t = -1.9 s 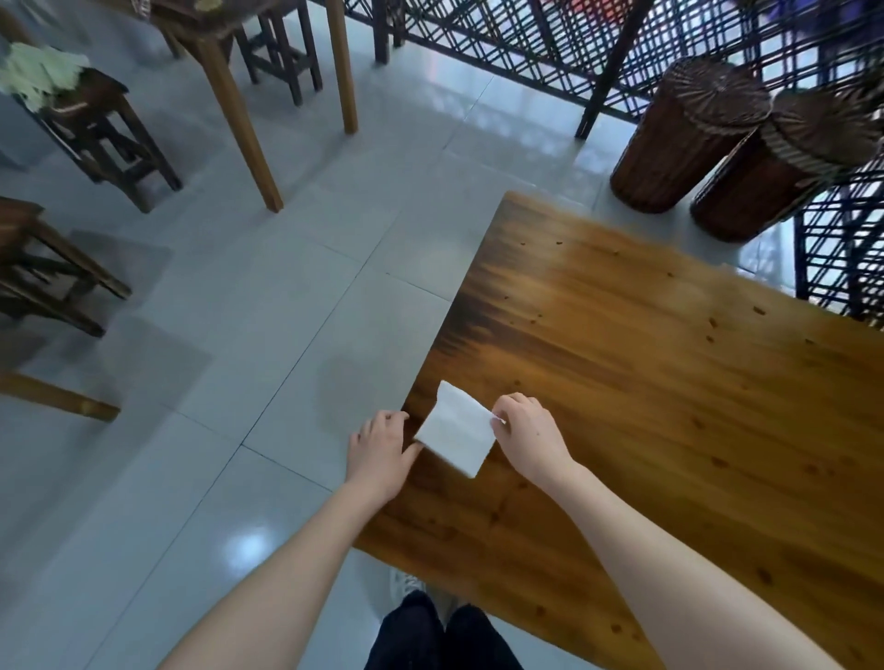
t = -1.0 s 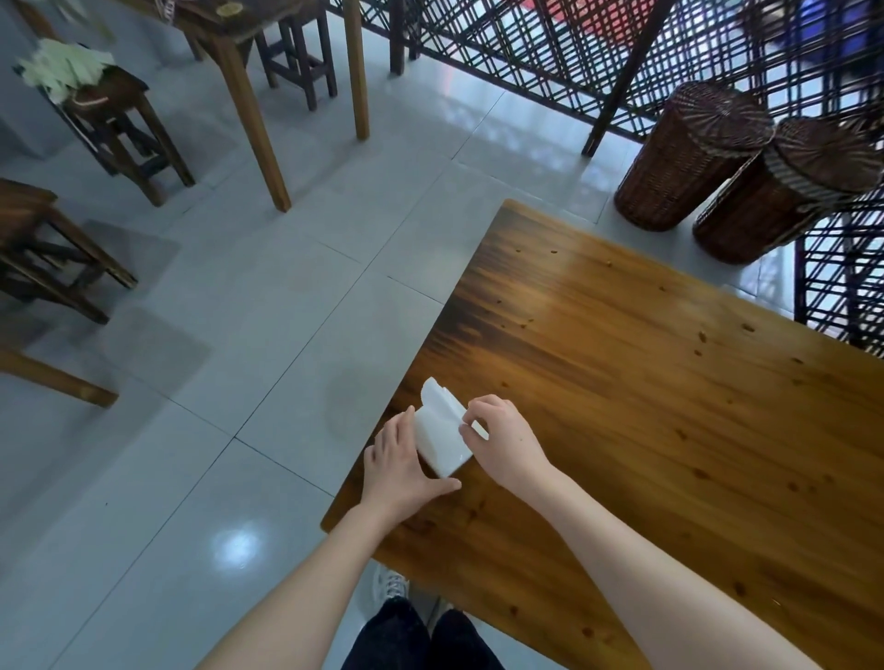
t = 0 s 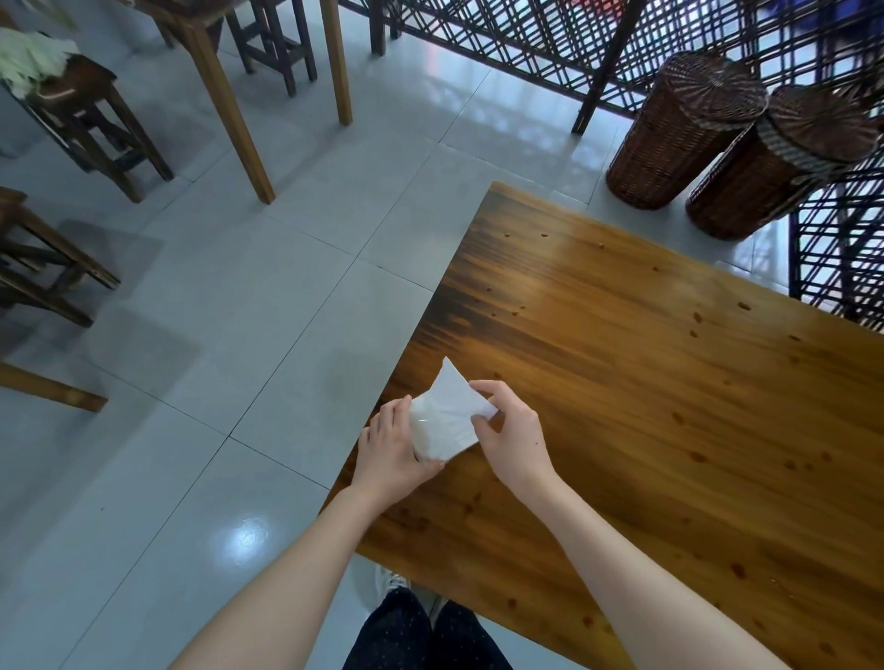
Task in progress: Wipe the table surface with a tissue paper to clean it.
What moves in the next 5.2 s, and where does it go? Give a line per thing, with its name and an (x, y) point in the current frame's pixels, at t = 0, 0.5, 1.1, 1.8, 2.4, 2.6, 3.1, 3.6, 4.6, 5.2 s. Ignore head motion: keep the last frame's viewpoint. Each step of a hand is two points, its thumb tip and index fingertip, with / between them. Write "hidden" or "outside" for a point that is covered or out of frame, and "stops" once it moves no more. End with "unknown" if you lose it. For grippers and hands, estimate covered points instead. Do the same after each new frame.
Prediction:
white tissue sheet: (456, 398) (488, 388) (584, 458) (554, 498) (501, 542) (496, 537) (468, 533) (404, 502) (426, 497) (416, 508)
white tissue pack: (438, 430) (436, 416) (420, 397) stops
left hand: (450, 455)/(410, 395) (451, 442)/(409, 383) (423, 462)/(395, 392) (406, 550)/(386, 483) (404, 553)/(377, 492) (404, 556)/(382, 492) (368, 553)/(366, 487) (349, 550)/(355, 488) (323, 515)/(348, 468) (351, 517)/(368, 477)
right hand: (471, 413)/(468, 384) (513, 402)/(520, 374) (594, 458)/(608, 432) (563, 528)/(566, 496) (529, 555)/(532, 521) (507, 564)/(504, 528) (463, 559)/(472, 522) (404, 601)/(384, 524) (410, 537)/(408, 495) (414, 521)/(408, 509)

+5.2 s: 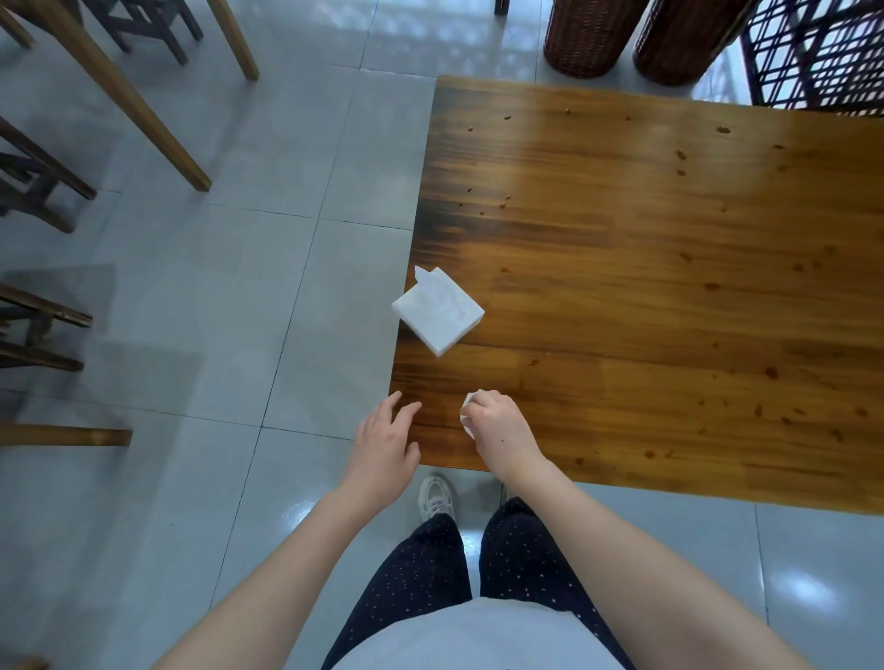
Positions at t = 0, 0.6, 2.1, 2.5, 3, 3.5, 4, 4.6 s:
white tissue sheet: (468, 412) (518, 396) (678, 449) (641, 437) (660, 415) (526, 388) (552, 337) (567, 313)
left hand: (413, 435)/(415, 397) (439, 432)/(444, 395) (524, 436)/(530, 398) (528, 430)/(531, 392) (535, 413)/(533, 375) (504, 403)/(496, 366) (500, 379)/(489, 344) (497, 327)/(492, 295)
right hand: (470, 423)/(460, 415) (521, 396)/(516, 384) (683, 448)/(675, 444) (643, 438)/(636, 434) (666, 413)/(660, 409) (528, 390)/(516, 384) (555, 333)/(551, 329) (570, 313)/(565, 308)

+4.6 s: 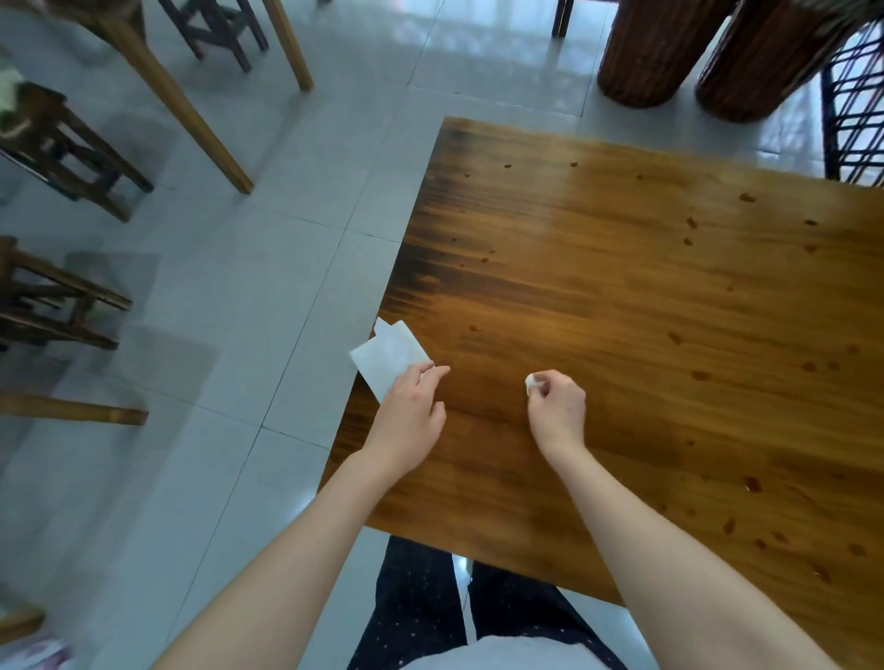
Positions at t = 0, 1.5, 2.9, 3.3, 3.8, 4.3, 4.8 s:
white tissue sheet: (533, 383) (470, 323) (444, 274) (463, 232) (452, 231) (453, 256) (468, 204)
left hand: (444, 395)/(445, 360) (416, 337)/(420, 296) (416, 311)/(418, 252) (417, 311)/(418, 251) (417, 310)/(418, 250) (421, 302)/(422, 245) (436, 268)/(433, 209)
right hand: (535, 384)/(533, 376) (470, 320)/(469, 316) (446, 274)/(443, 274) (464, 230)/(464, 231) (453, 228)/(454, 229) (454, 258)/(451, 255) (472, 202)/(470, 203)

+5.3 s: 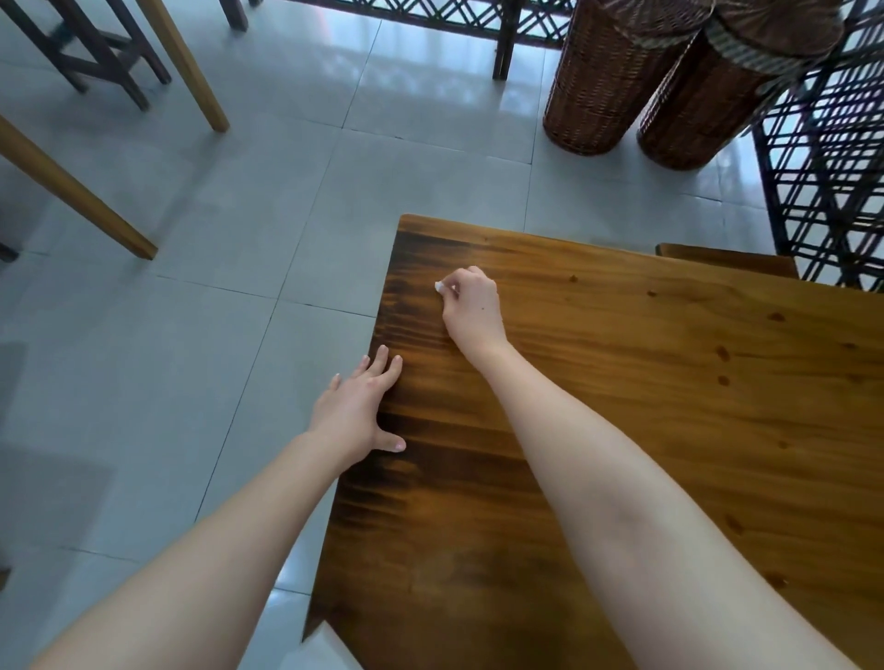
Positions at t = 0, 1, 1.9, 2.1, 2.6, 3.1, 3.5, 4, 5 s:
white tissue sheet: (442, 287) (592, 270) (618, 332) (647, 350) (660, 303) (659, 282) (632, 305) (707, 361) (734, 472)
left hand: (408, 438)/(397, 347) (408, 439)/(398, 347) (434, 433)/(432, 341) (506, 446)/(518, 357) (531, 458)/(559, 376) stops
right hand: (444, 285)/(443, 285) (597, 268)/(595, 271) (618, 330)/(616, 330) (651, 347)/(648, 348) (665, 300)/(661, 298) (669, 282)/(664, 280) (644, 311)/(631, 307) (720, 364)/(707, 359) (746, 481)/(734, 468)

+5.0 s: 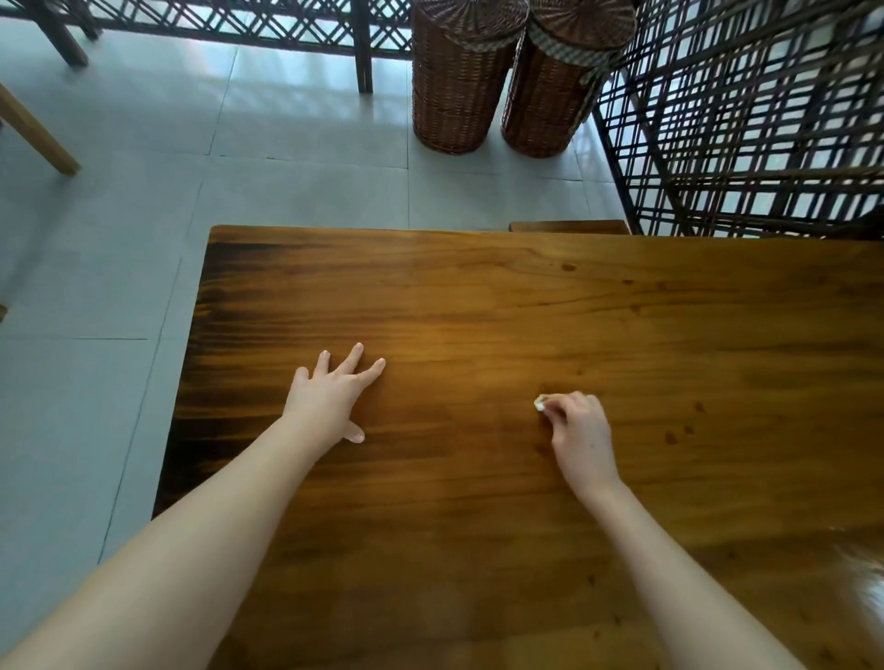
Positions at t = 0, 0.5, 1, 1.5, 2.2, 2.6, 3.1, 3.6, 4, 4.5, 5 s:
white tissue sheet: (541, 403) (590, 356) (542, 445) (538, 455) (565, 515) (578, 462) (559, 569) (574, 550) (574, 596) outside outside
left hand: (361, 432)/(380, 353) (426, 485)/(440, 402) (422, 493)/(439, 407) (438, 567)/(449, 478) (420, 596)/(434, 492) (418, 596)/(434, 492) (424, 608)/(440, 513) outside/(453, 608) outside/(449, 611) outside/(449, 617) outside/(448, 615)
right hand: (550, 409)/(542, 400) (597, 354)/(596, 353) (552, 450)/(542, 445) (546, 452)/(541, 451) (577, 521)/(568, 514) (587, 462)/(583, 457) (567, 578)/(560, 565) (585, 549)/(579, 543) (591, 603)/(578, 597) outside outside

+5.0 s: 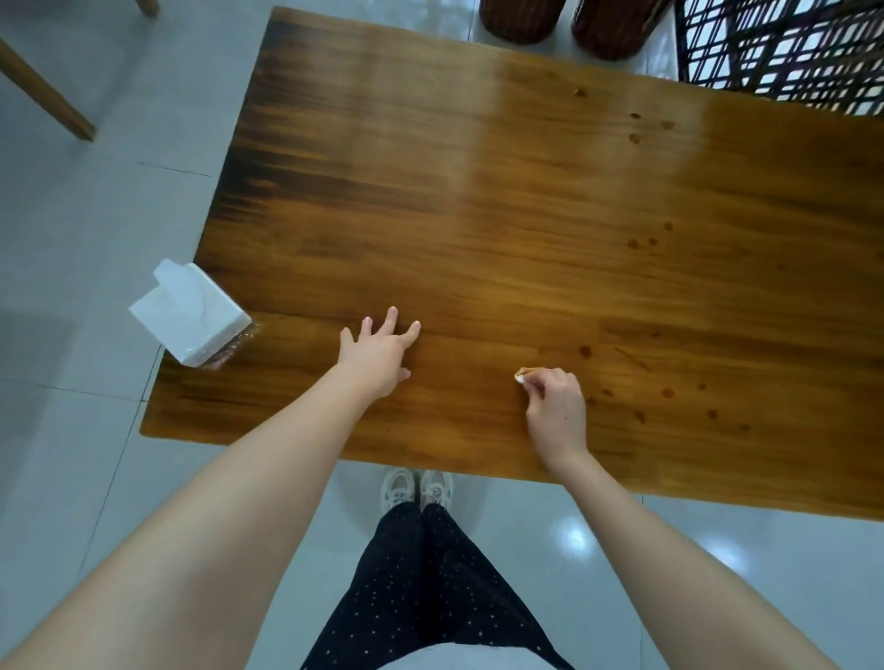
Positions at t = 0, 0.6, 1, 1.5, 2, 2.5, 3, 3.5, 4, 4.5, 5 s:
white tissue sheet: (524, 376) (517, 390) (536, 352) (539, 404) (558, 402) (615, 381) (582, 419) (581, 348) (582, 384) (643, 396) (584, 392)
left hand: (401, 368)/(415, 318) (408, 366)/(417, 316) (408, 367)/(416, 317) (412, 365)/(415, 316) (413, 366)/(415, 316) (520, 387)/(519, 330) (519, 367)/(520, 314) (507, 350)/(516, 306) (494, 338)/(514, 306) stops
right hand: (532, 381)/(524, 377) (528, 395)/(523, 396) (547, 353)/(541, 353) (548, 410)/(541, 414) (565, 408)/(556, 406) (624, 384)/(616, 389) (590, 435)/(582, 431) (590, 348)/(585, 352) (592, 389)/(583, 391) (647, 402)/(641, 398) (594, 399)/(586, 399)

